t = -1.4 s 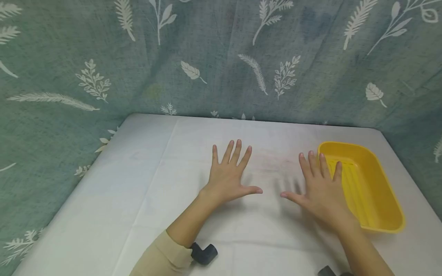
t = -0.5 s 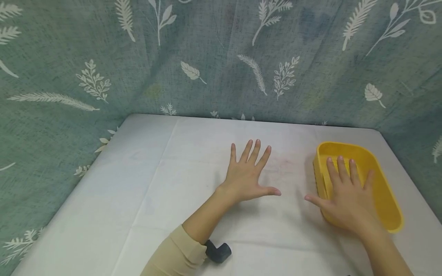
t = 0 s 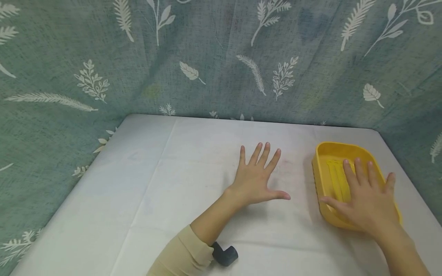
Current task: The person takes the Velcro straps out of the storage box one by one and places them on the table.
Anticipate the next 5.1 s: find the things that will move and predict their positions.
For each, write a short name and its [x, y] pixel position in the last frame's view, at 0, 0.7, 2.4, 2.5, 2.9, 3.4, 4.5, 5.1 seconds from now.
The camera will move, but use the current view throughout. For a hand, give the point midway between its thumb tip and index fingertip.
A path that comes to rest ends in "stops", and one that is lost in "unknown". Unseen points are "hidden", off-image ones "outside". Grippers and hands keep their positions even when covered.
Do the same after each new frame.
yellow plastic storage box: [356, 186] [356, 186] [355, 187] [355, 187] [355, 187] [353, 186] [335, 177] [324, 174]
left hand: [275, 172] [293, 178] [324, 190] [323, 189] [322, 190] [321, 190] [300, 178] [290, 176]
right hand: [324, 178] [346, 183] unknown

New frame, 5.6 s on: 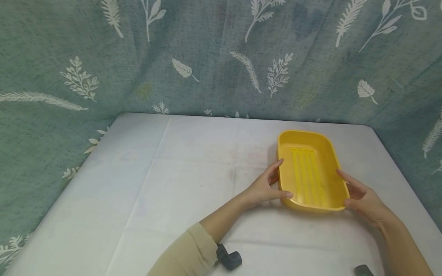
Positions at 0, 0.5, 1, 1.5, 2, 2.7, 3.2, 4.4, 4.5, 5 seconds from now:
yellow plastic storage box: [312, 171] [304, 171] [295, 172] [285, 173] [276, 174] [266, 178] [261, 181] stops
left hand: [278, 175] [270, 176] [262, 178] [251, 180] [242, 183] [232, 186] [227, 189] [222, 164] [224, 159] [242, 142]
right hand: [326, 183] [318, 184] [309, 184] [299, 186] [290, 188] [282, 192] [277, 194] stops

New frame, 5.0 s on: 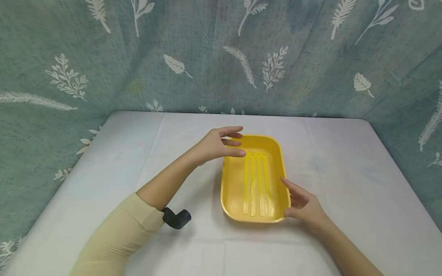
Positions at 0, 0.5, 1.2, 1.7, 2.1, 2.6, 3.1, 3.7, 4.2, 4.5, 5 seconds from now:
yellow Velcro strap: [267, 185] [267, 185] [267, 185] [267, 185] [268, 186] [270, 185] [267, 182] [268, 177] [267, 171] [268, 164] [258, 158]
left hand: [236, 140] [255, 139] [261, 150] [258, 156] [259, 161] [261, 160] [263, 154] [266, 151] [265, 144] [264, 138] [252, 131]

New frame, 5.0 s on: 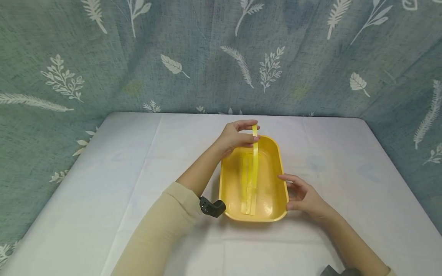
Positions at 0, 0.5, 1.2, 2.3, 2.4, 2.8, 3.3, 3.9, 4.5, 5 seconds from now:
yellow Velcro strap: [256, 157] [241, 155] [216, 162] [202, 182] [201, 182] [201, 180] stops
left hand: [250, 131] [235, 129] [212, 135] [198, 161] [198, 162] [198, 163] [199, 163] [199, 157] [209, 139] [228, 136]

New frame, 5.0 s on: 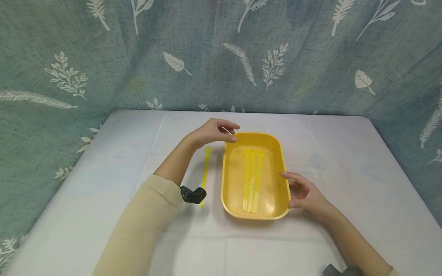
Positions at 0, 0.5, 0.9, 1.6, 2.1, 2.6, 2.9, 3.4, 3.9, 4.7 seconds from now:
yellow Velcro strap: [258, 182] [258, 182] [258, 182] [258, 182] [265, 182] [267, 182] [269, 179] [273, 176] [269, 172] [261, 158]
left hand: [230, 134] [249, 138] [255, 145] [254, 160] [258, 159] [261, 159] [264, 156] [266, 150] [269, 145] [257, 134]

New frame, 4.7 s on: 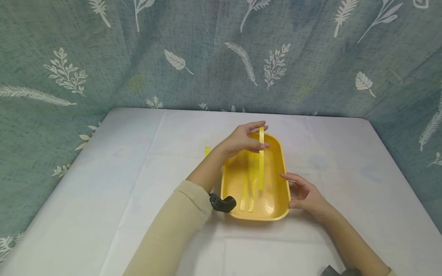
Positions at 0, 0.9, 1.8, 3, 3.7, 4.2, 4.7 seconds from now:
yellow Velcro strap: [262, 159] [247, 148] [218, 155] [190, 176] [193, 175] stops
left hand: [258, 134] [241, 123] [213, 131] [187, 154] [192, 158] stops

